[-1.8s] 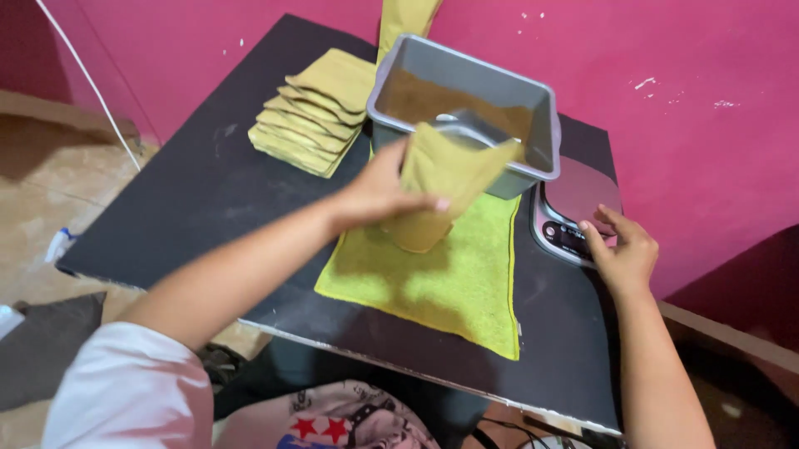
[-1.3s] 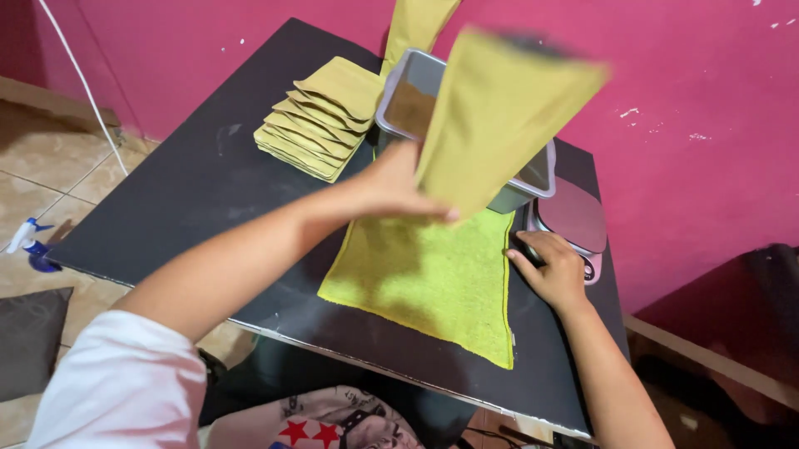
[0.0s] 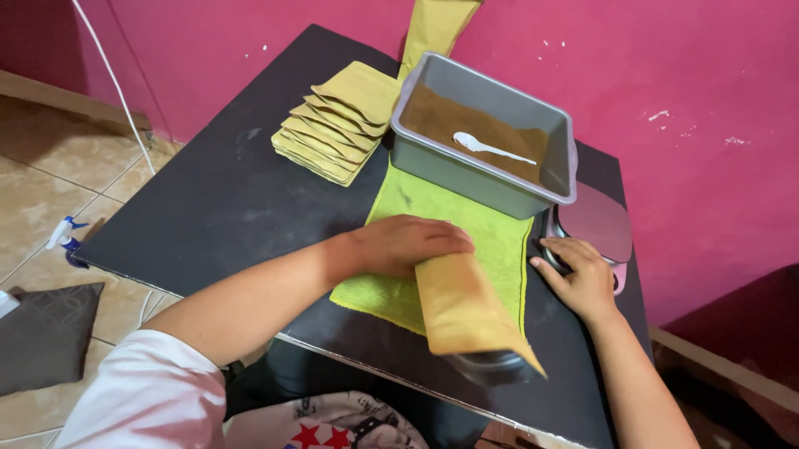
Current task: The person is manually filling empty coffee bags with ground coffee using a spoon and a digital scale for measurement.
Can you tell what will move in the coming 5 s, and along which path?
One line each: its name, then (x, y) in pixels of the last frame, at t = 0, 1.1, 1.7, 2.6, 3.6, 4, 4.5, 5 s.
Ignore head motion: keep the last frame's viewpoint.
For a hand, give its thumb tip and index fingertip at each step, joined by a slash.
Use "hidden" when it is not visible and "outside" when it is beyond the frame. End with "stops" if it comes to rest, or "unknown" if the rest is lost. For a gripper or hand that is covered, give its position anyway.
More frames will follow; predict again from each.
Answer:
kraft paper coffee pouch: (467, 309) (468, 218) (469, 200) (470, 196) (463, 212) (472, 205) (471, 206) (487, 204)
left hand: (428, 271)/(468, 247) (453, 196)/(466, 163) (471, 161)/(482, 151) (454, 156)/(438, 148) (494, 168)/(490, 157) (485, 162)/(476, 153) (485, 159)/(475, 154) (468, 157)/(463, 150)
right hand: (536, 261)/(544, 244) (582, 211)/(576, 196) (522, 185)/(515, 100) (538, 178)/(536, 176) (520, 178)/(535, 178) (521, 180)/(537, 183) (509, 172)/(525, 174) (528, 182)/(537, 179)

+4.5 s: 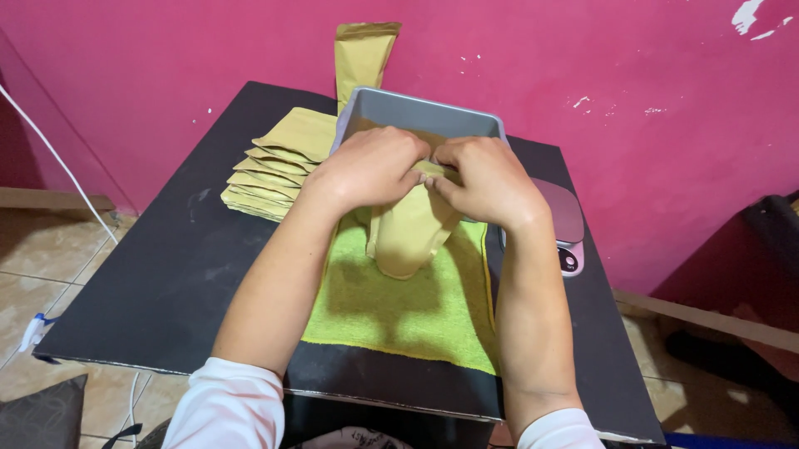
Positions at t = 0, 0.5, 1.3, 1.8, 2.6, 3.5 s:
kraft paper coffee pouch: (412, 222) (424, 218) (424, 225) (428, 225) (407, 222) (424, 39)
left hand: (414, 177)/(406, 173) (395, 179)/(390, 173) (396, 178)/(396, 173) (400, 176)/(397, 173) (384, 180)/(385, 173) (409, 13)/(410, 12)
right hand: (439, 184)/(454, 182) (456, 190)/(465, 186) (433, 182)/(442, 177) (433, 185)/(442, 178) (475, 190)/(480, 183) (568, 205)/(559, 161)

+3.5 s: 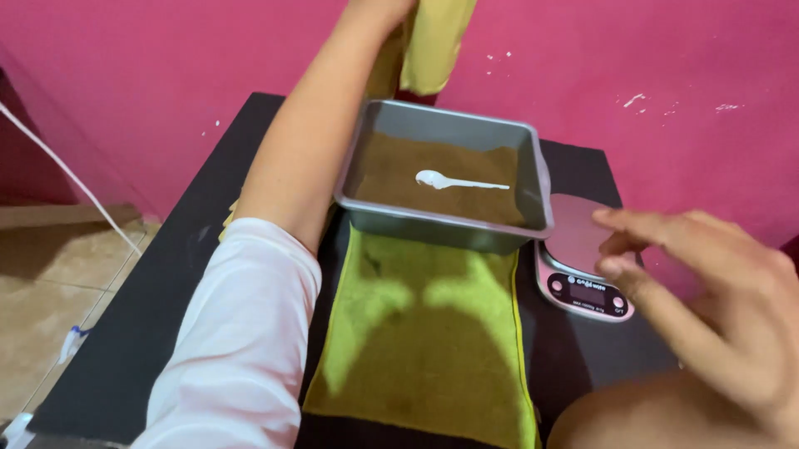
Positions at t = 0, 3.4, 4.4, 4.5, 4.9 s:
kraft paper coffee pouch: (437, 40) (388, 81) stops
kraft paper coffee pouch: hidden (248, 101) (442, 159) (457, 199) (467, 254)
left hand: (419, 13)/(420, 11) (249, 148)/(195, 43) (478, 257)/(440, 65) (457, 283)/(442, 90) (437, 309)/(522, 156)
right hand: (619, 277)/(606, 218) outside/(785, 413) (490, 222)/(521, 242) (484, 228)/(522, 257) (496, 238)/(500, 256)

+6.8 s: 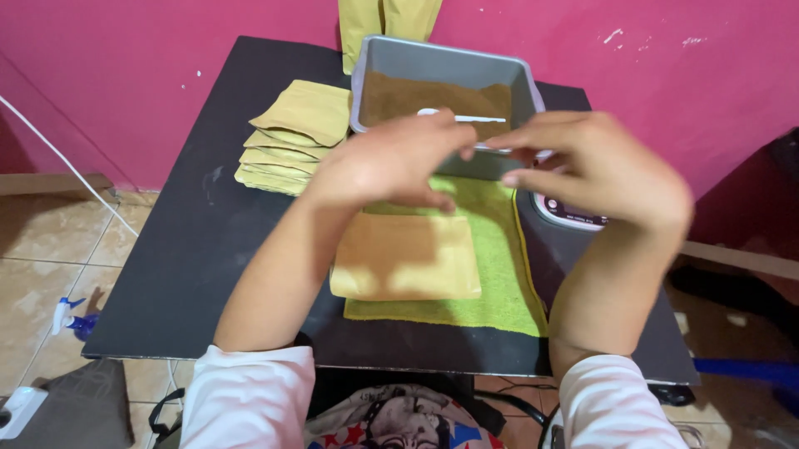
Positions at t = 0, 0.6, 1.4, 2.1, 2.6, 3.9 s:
kraft paper coffee pouch: (407, 257) (394, 244) (491, 179) (494, 223) (426, 262) (523, 170)
left hand: (443, 210)/(465, 156) (447, 295)/(503, 212) (461, 223)/(581, 79) (499, 150)/(515, 148) (517, 131)/(519, 148) (451, 217)/(470, 138)
right hand: (516, 190)/(493, 147) (609, 238)/(596, 167) (595, 189)/(573, 174) (569, 148)/(579, 118) (550, 221)/(534, 223) (588, 212)/(570, 182)

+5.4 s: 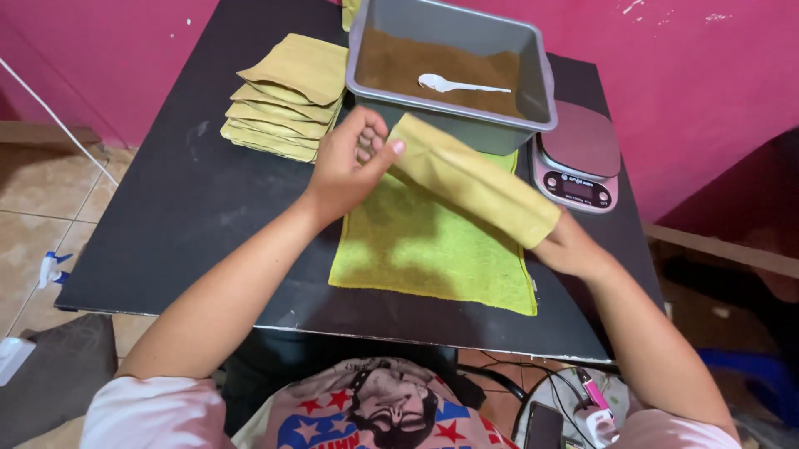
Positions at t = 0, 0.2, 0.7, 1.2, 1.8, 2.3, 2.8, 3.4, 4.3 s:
kraft paper coffee pouch: (472, 181) (463, 202) (460, 195) (473, 200) (466, 179) (467, 182) (508, 180) (502, 198) (514, 204)
left hand: (404, 150)/(386, 139) (398, 174)/(384, 176) (407, 177)/(390, 180) (412, 188)/(391, 171) (407, 211)/(409, 164) (407, 178)/(386, 156) (357, 170)/(361, 165) (287, 67)/(291, 67) (272, 48)/(236, 84)
right hand: (531, 235)/(526, 217) (518, 241)/(511, 229) (524, 200)/(510, 216) (519, 223)/(522, 236) (529, 208)/(516, 198) (507, 226)/(511, 205) (581, 185)/(580, 177) (560, 213)/(553, 212) (569, 228)/(570, 214)

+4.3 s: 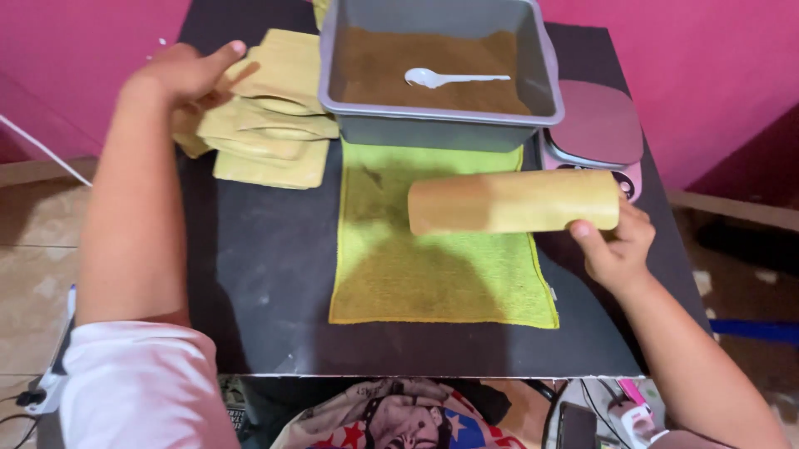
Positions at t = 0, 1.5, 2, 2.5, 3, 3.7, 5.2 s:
kraft paper coffee pouch: (514, 202) (417, 171) (417, 171) (417, 171) (417, 171) (417, 171) (444, 171)
stack of empty kraft pouches: (265, 115) (245, 115) stops
left hand: (237, 52)/(206, 95) (391, 205)/(386, 128) (237, 131)/(326, 108) (246, 131)/(323, 101) (252, 129)/(337, 108) (263, 138)/(352, 129) (448, 264)/(413, 146)
right hand: (578, 222)/(580, 207) (481, 239)/(481, 235) (480, 246)/(477, 239) (476, 247)/(473, 241) (478, 249)/(472, 243) (478, 248)/(473, 242) (478, 247)/(495, 185)

